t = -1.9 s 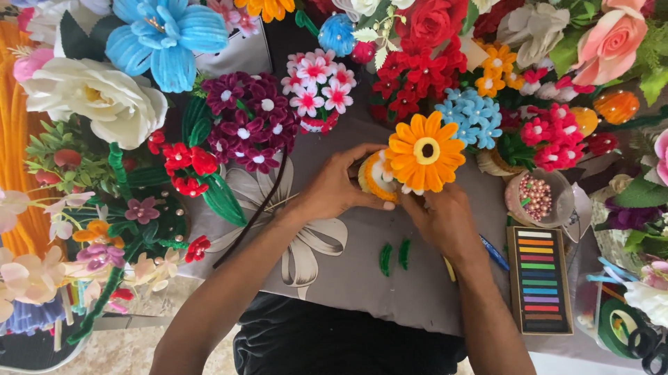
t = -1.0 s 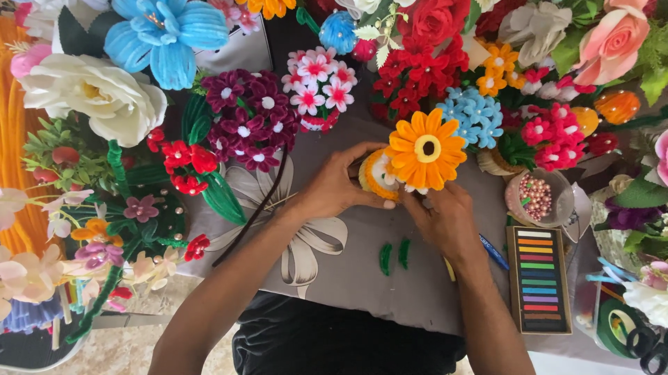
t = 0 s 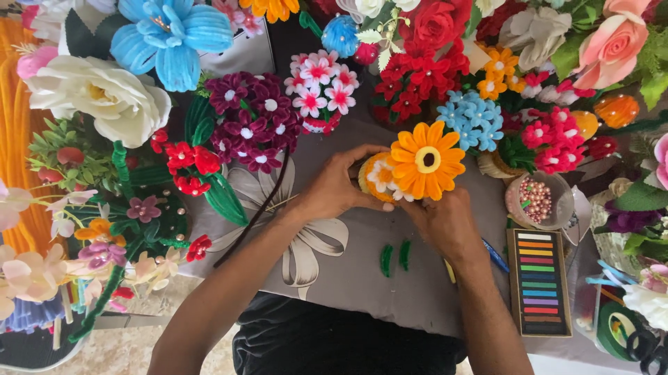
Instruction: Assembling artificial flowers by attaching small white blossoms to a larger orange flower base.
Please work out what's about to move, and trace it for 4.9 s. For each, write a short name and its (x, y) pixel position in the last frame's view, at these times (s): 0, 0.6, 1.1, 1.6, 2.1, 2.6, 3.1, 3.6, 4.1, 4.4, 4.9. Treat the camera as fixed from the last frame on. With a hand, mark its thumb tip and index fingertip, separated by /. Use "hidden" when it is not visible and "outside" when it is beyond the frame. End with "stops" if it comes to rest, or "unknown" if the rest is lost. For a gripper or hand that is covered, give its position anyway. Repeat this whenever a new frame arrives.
orange flower arrangement in small yellow pot: (413, 165) (408, 156) (403, 170) (408, 165) (404, 163) (398, 163) (393, 157) (397, 159) (431, 145) (411, 132) (421, 143)
left hand: (393, 213)/(392, 153) (390, 211)/(391, 153) (384, 214)/(384, 153) (384, 208)/(384, 143) (376, 179)/(379, 171) (370, 179)/(373, 174) (370, 175)/(371, 171) (371, 177)/(374, 169) (371, 151)/(382, 121) (368, 140)/(391, 153) (380, 147)/(403, 165)
right hand: (402, 192)/(416, 204) (401, 188)/(405, 183) (395, 190)/(404, 195) (399, 192)/(408, 201) (399, 188)/(410, 204) (396, 188)/(408, 203) (388, 193)/(398, 178) (377, 200)/(399, 159) (388, 200)/(419, 151) (383, 194)/(416, 144) (406, 182)/(419, 169)

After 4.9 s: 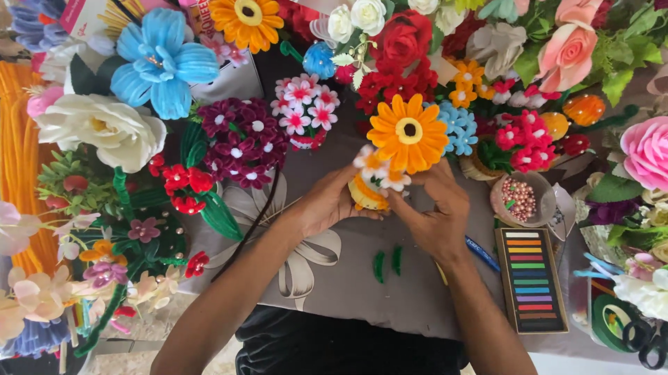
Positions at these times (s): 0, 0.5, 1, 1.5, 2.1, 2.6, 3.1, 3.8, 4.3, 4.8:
orange flower arrangement in small yellow pot: (399, 151) (400, 154) (400, 154) (400, 157) (400, 166) stops
left hand: (362, 158)/(386, 173) (363, 157)/(389, 172) (363, 159)/(390, 175) (362, 160)/(386, 173) (364, 159)/(385, 177) (364, 158)/(384, 176) (363, 158)/(386, 175) (370, 183)/(384, 165) stops

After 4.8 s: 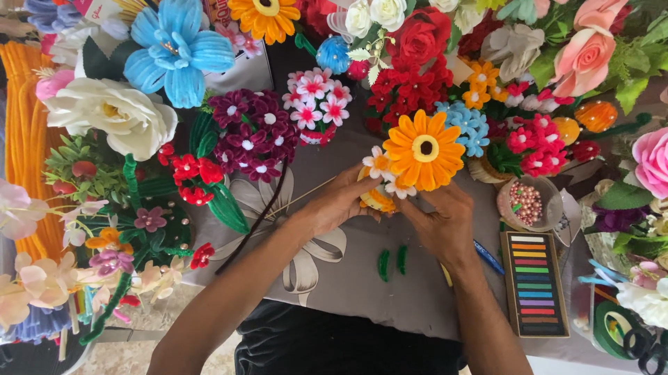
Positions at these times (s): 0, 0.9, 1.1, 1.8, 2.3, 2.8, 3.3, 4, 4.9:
left hand: (379, 177)/(390, 164) (384, 178)/(390, 170) (382, 175)/(390, 167) (366, 162)/(388, 166) stops
right hand: (404, 196)/(408, 177) (397, 196)/(404, 178) (401, 197)/(406, 179) (397, 194)/(402, 174) (394, 195)/(398, 176) (394, 196)/(397, 174) (393, 196)/(397, 176) (391, 197)/(397, 170) (390, 194)/(394, 177)

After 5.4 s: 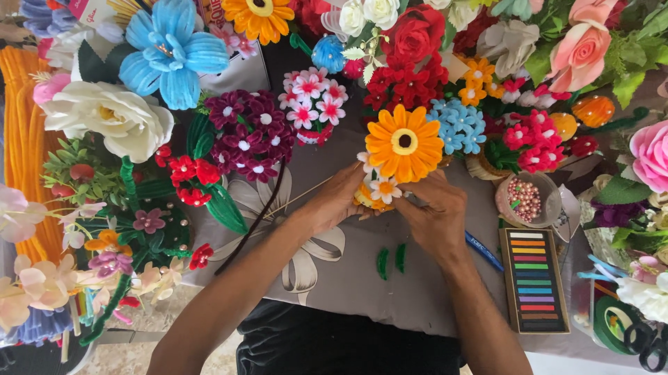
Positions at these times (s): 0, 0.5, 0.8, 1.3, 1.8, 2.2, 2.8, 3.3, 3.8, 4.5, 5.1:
right hand: (390, 189)/(391, 180) (393, 189)/(396, 178) (392, 192)/(397, 176) (385, 189)/(395, 177) (387, 184)/(390, 180) (394, 186)/(394, 181) (392, 187)/(394, 180) (391, 187)/(398, 169) (394, 186)/(400, 168) (389, 189)/(395, 172) (375, 202)/(402, 154)

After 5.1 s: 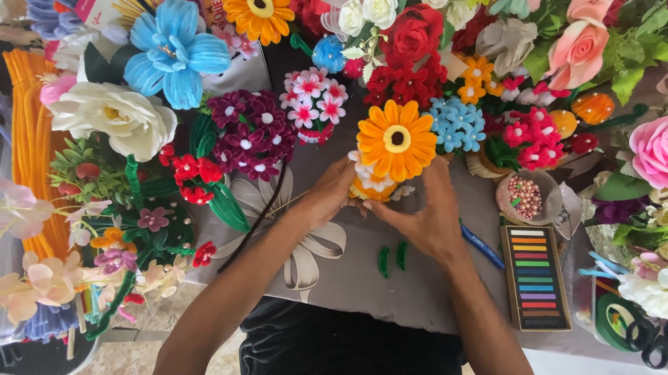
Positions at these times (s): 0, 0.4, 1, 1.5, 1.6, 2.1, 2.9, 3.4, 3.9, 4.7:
orange flower arrangement in small yellow pot: (391, 151) (394, 155) (382, 161) (365, 182) (369, 182) (373, 184) stops
left hand: (365, 153)/(380, 162) (367, 156)/(381, 161) (348, 171)/(358, 153) (354, 211)/(353, 189) (356, 210)/(355, 188) (362, 208)/(361, 187) (359, 205)/(361, 188) (358, 203)/(359, 198) (352, 202)/(347, 211) (353, 202)/(340, 212)
right hand: (374, 200)/(401, 152) (370, 205)/(390, 159) (366, 212)/(380, 163) (361, 224)/(369, 177) (364, 224)/(372, 179) (370, 214)/(376, 184) (370, 206)/(372, 197) stops

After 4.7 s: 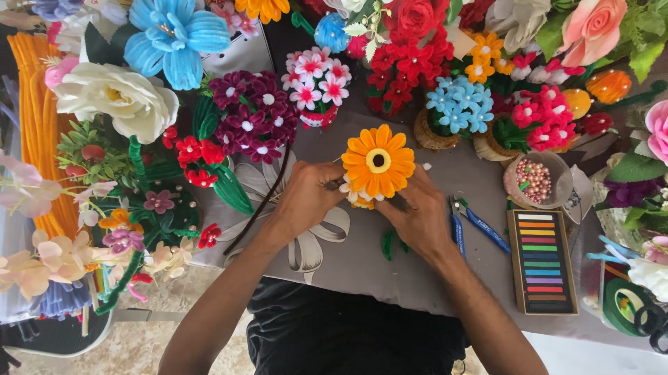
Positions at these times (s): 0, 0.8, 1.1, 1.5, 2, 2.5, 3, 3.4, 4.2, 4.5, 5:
small white blossom with green stem: (426, 167) (426, 167) (426, 167) (426, 167) (426, 167) (426, 167) (426, 167) (415, 178) (447, 283) (436, 259) (448, 213)
left hand: (355, 185)/(342, 194) (358, 183)/(347, 193) (361, 181)/(343, 195) (357, 182)/(346, 192) (356, 189)/(349, 190) (357, 189)/(357, 179) (348, 197)/(346, 160) (354, 208)/(345, 168) (393, 256)/(406, 245) (396, 260)/(403, 252) (372, 236)/(353, 216)
right hand: (374, 190)/(376, 181) (374, 189)/(376, 181) (375, 189)/(376, 183) (374, 189)/(375, 182) (373, 192)/(377, 182) (382, 190)/(380, 182) (428, 181)/(435, 166) (407, 184)/(413, 169) (453, 277)/(434, 258) (402, 268)/(400, 248) (412, 229)/(416, 223)

